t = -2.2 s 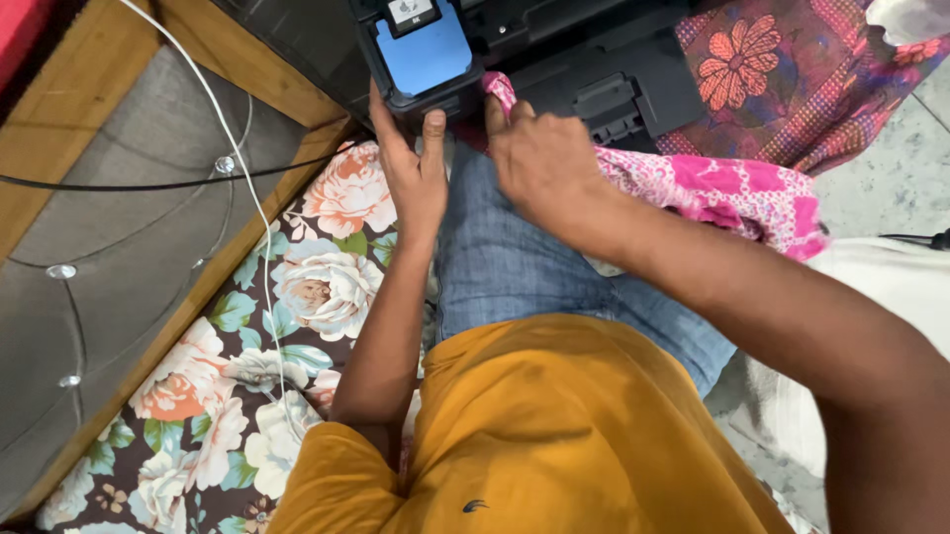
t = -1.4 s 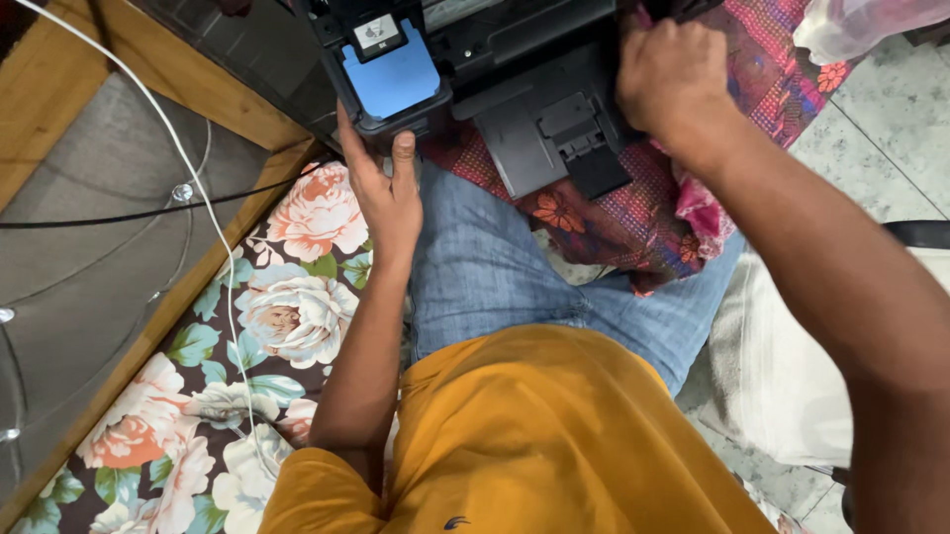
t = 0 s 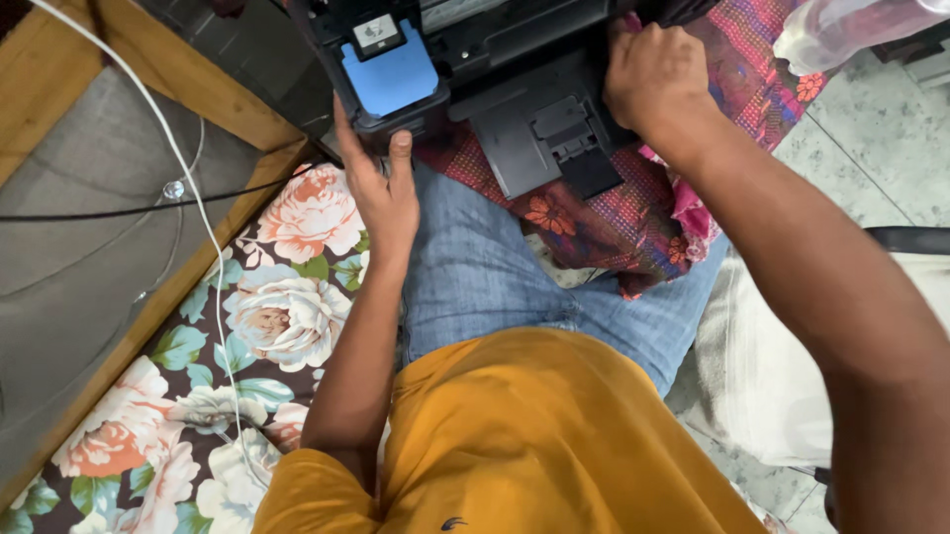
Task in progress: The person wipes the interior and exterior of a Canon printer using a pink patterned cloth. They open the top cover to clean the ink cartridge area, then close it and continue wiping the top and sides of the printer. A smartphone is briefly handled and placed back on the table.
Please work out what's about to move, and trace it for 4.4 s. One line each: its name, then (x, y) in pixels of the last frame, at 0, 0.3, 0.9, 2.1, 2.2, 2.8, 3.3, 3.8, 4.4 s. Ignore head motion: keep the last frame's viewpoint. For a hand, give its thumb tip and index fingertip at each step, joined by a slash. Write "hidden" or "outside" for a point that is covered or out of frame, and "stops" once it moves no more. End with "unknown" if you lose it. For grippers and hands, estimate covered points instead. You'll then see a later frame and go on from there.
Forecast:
pink patterned cloth: (683, 193) (642, 134) (642, 202) (649, 220) (645, 219) (660, 232) (543, 112) (554, 98) (667, 154)
right hand: (620, 51)/(628, 49) (541, 102)/(540, 88) (519, 189)/(507, 125) (544, 222)/(525, 152) (535, 218)/(516, 148) (556, 233)/(547, 173) (545, 183)/(554, 153) (565, 146)/(528, 84) (647, 129)/(604, 81)

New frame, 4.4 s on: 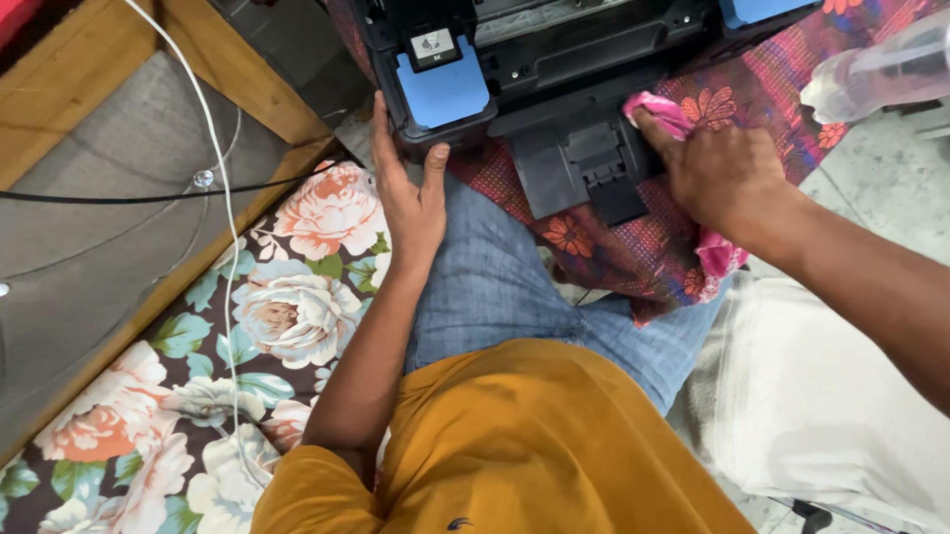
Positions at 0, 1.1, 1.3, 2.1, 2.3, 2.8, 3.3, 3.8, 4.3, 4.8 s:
pink patterned cloth: (698, 185) (694, 172) (692, 154) (696, 180) (693, 196) (715, 242) (712, 238) (718, 220) (711, 236) (746, 224)
left hand: (445, 144)/(378, 97) (448, 144)/(385, 101) (446, 143)/(384, 101) (442, 140)/(402, 105) (444, 139)/(407, 104) (445, 141)/(405, 106) (451, 145)/(396, 105) (448, 144)/(385, 102) (440, 143)/(390, 105) (432, 148)/(373, 92)
right hand: (680, 160)/(641, 109) (702, 210)/(674, 147) (697, 192)/(675, 128) (701, 235)/(681, 167) (687, 238)/(661, 174) (691, 152)/(674, 80) (677, 102)/(678, 64) (697, 193)/(701, 102) (685, 135)/(678, 60) (748, 123)/(754, 108)

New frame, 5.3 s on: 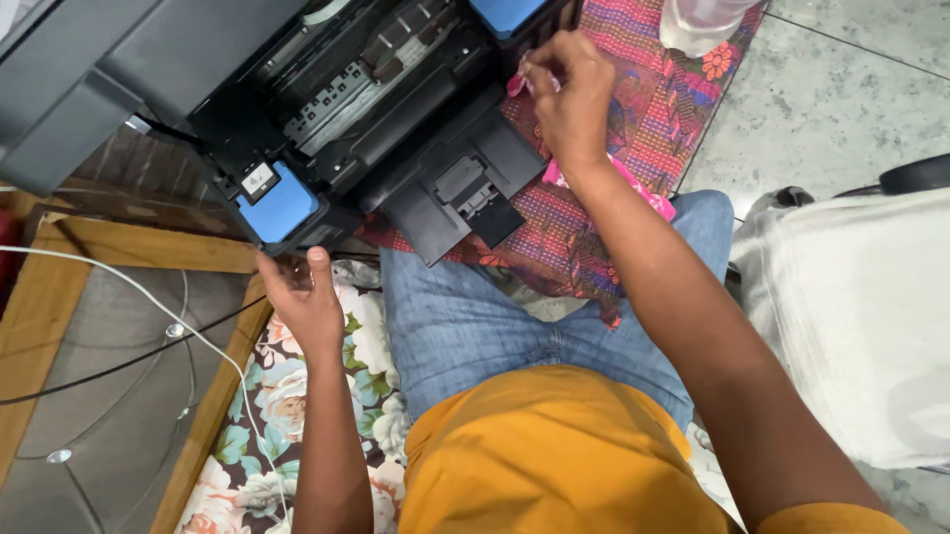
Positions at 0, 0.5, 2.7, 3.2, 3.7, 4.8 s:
pink patterned cloth: (609, 172) (564, 144) hidden (607, 94) (742, 247) (404, 217)
left hand: (318, 248)/(279, 229) (317, 244)/(282, 226) (323, 249)/(261, 235) (412, 275)/(400, 257) (603, 375)/(569, 251) (262, 257)/(185, 239)
right hand: (532, 63)/(540, 61) (562, 18)/(571, 24) unknown

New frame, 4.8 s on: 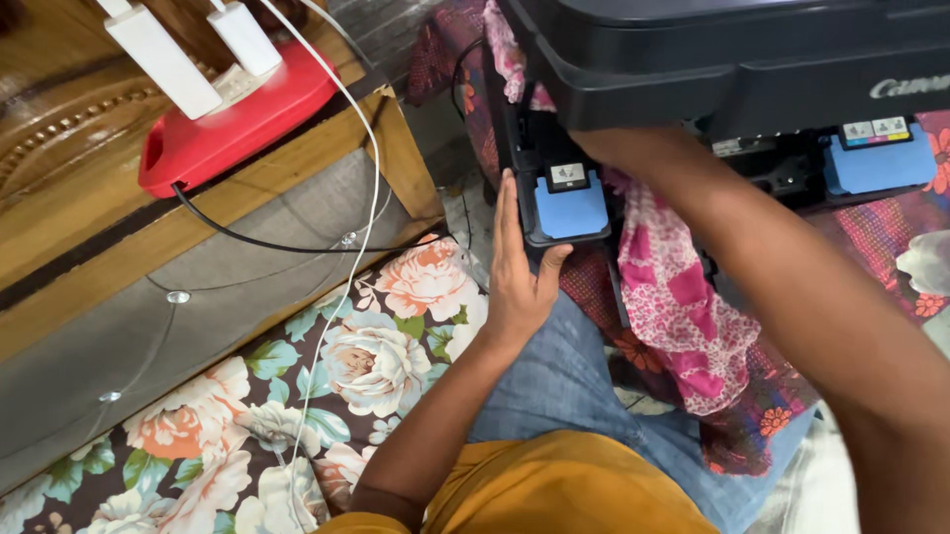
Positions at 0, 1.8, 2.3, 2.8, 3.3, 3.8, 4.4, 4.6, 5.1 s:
pink patterned cloth: (663, 274) hidden hidden (755, 214) (656, 193) (696, 341) (829, 489) (743, 414) (738, 411)
black printer output tray: (661, 274) (661, 274) (661, 274) (661, 274) (661, 274) (661, 274) (661, 274) (661, 274) (669, 257)
left hand: (570, 244)/(506, 182) (604, 246)/(538, 185) (602, 248)/(536, 185) (605, 245)/(538, 185) (575, 255)/(515, 195) (555, 277)/(519, 205) (642, 348)/(628, 311) (700, 361)/(688, 328) (691, 302)/(694, 280)

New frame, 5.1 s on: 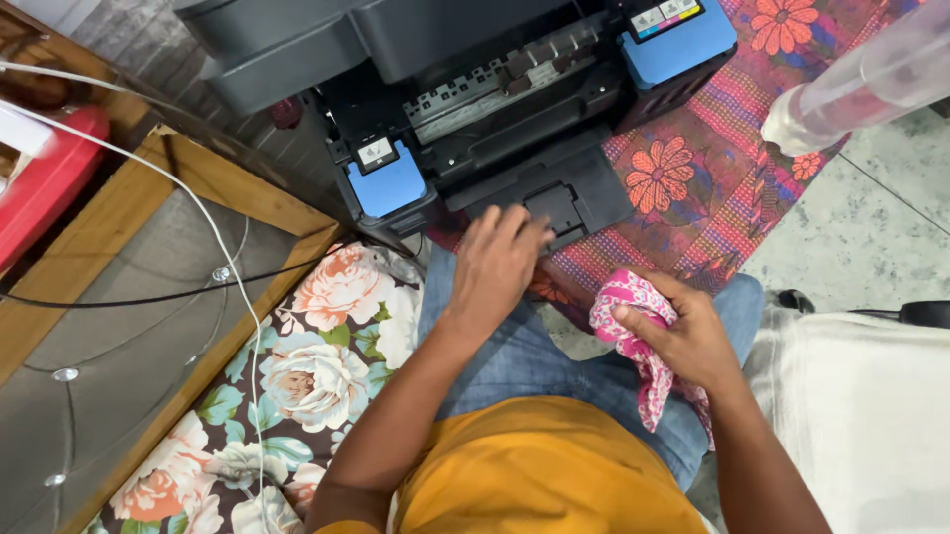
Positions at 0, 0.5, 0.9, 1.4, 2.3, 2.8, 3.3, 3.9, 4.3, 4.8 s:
pink patterned cloth: (638, 329) (634, 329) (639, 322) (799, 32) (804, 317) (741, 330) (807, 172) (678, 11) outside outside
black printer output tray: (542, 202) (529, 161) (518, 142) (518, 142) (518, 142) (518, 142) hidden hidden hidden hidden
black Canon printer top cover: (416, 33) (416, 33) (416, 33) outside outside outside stops
left hand: (549, 241)/(544, 219) (505, 192)/(511, 172) (375, 165)/(300, 159) (231, 50)/outside (345, 172)/(314, 146) (353, 189)/(323, 161) (265, 31)/outside outside outside outside
right hand: (617, 315)/(623, 282) (619, 314)/(624, 287) (629, 294)/(629, 272) outside (865, 246)/(825, 197) (795, 272)/(762, 224) (890, 64)/(877, 39) outside outside outside

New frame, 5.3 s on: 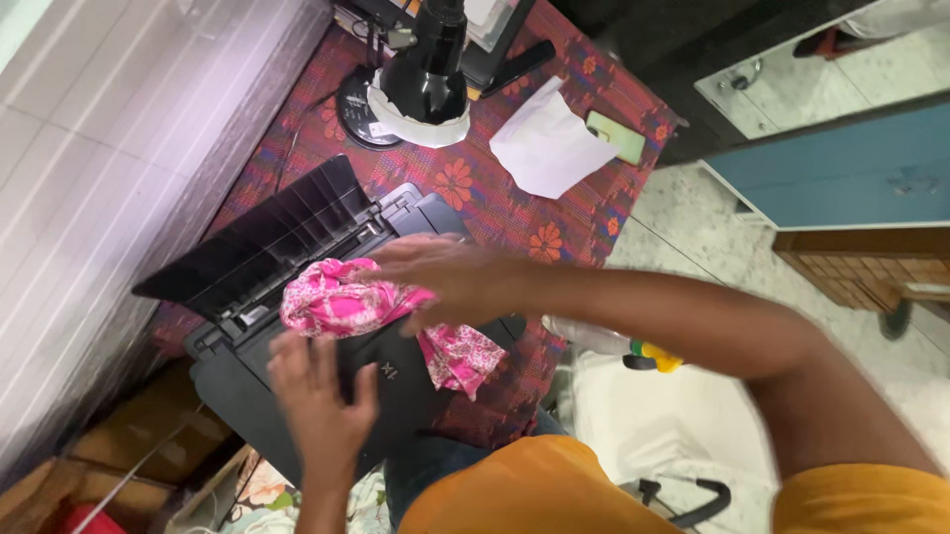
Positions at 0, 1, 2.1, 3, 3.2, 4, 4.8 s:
pink patterned cloth: (378, 311) (426, 313) stops
light green smartphone: (615, 136) (615, 136) (670, 120) (662, 123) (661, 122) (661, 121) (667, 127)
left hand: (372, 365)/(325, 333) (474, 312)/(445, 282) (474, 313)/(447, 281) (476, 322)/(449, 290) stops
right hand: (430, 315)/(378, 266) (658, 139)/(661, 105) (683, 122)/(680, 81) (679, 118)/(670, 81) (677, 120)/(669, 82) (675, 120)/(661, 83) (696, 141)/(709, 92)

